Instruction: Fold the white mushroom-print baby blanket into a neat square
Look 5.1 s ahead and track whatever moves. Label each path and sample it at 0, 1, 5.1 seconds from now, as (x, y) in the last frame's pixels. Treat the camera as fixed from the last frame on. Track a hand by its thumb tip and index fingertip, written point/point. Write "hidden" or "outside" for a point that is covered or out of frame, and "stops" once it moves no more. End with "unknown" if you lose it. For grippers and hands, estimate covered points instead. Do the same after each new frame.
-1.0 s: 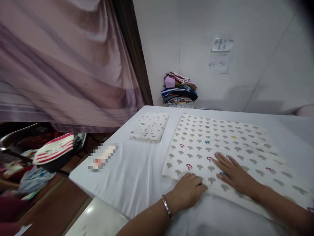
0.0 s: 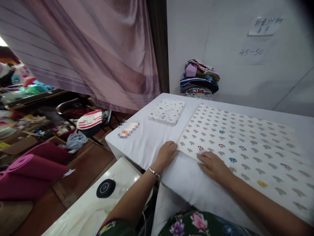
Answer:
white mushroom-print baby blanket: (235, 139) (235, 140) (225, 140)
right hand: (201, 164)/(196, 159) (194, 160)/(190, 158) (262, 125)/(268, 123)

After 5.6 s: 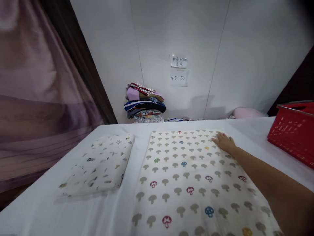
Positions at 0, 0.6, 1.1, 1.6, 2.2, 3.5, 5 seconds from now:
white mushroom-print baby blanket: (192, 165) (193, 165) (190, 159) (191, 157) stops
right hand: (213, 140)/(216, 136) (274, 204)/(267, 186) outside outside/(273, 230) outside outside outside

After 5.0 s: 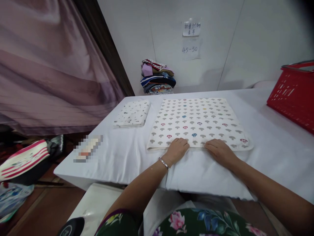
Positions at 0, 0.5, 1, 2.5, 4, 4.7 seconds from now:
left hand: (185, 146)/(185, 148) (185, 148)/(185, 151) (185, 148)/(187, 150) (196, 148)/(198, 149) stops

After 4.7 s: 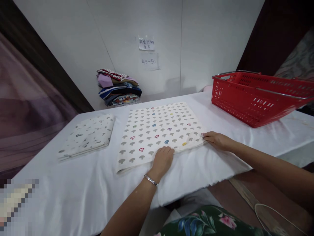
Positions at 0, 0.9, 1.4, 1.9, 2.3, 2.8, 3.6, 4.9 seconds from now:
left hand: (171, 154)/(173, 153) (171, 154)/(173, 154) (171, 154)/(174, 154) (170, 154)/(173, 152) (170, 151)/(172, 148) (170, 154)/(173, 152) (170, 153)/(173, 154) (151, 160)/(156, 156)
right hand: (207, 140)/(203, 142) (206, 140)/(209, 144) (209, 140)/(206, 141) (209, 142)/(204, 142) (207, 140)/(205, 142) (210, 140)/(205, 139) (211, 131)/(203, 131) unknown

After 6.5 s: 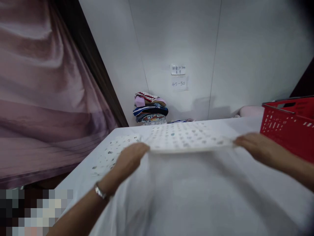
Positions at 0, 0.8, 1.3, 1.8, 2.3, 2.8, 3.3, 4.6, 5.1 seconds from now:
white mushroom-print baby blanket: (186, 139) (188, 172) (189, 180) (192, 162) (191, 155) (191, 154) (189, 154) (190, 154) (186, 156)
left hand: (143, 152)/(150, 150) outside outside (147, 148)/(154, 148) (156, 141)/(157, 141) (157, 141)/(157, 141) (151, 140)/(147, 140) (149, 147)/(145, 151) (148, 159)/(143, 158)

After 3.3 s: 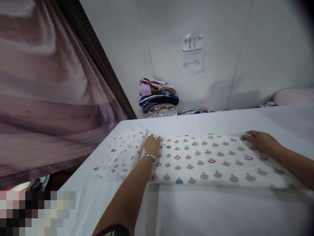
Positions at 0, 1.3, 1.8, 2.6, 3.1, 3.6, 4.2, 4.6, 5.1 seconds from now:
white mushroom-print baby blanket: (210, 159) (212, 159) (207, 163) (240, 197) (235, 189) (235, 190) (231, 186) stops
left hand: (159, 137)/(154, 136) (157, 146)/(152, 149) (156, 162)/(150, 159) (171, 189)/(167, 179) (193, 172)/(189, 166) (191, 173)/(191, 168) (189, 164)/(187, 168) (189, 166)/(186, 166) (187, 166)/(187, 166)
right hand: (243, 135)/(245, 136) (252, 141)/(256, 138) unknown

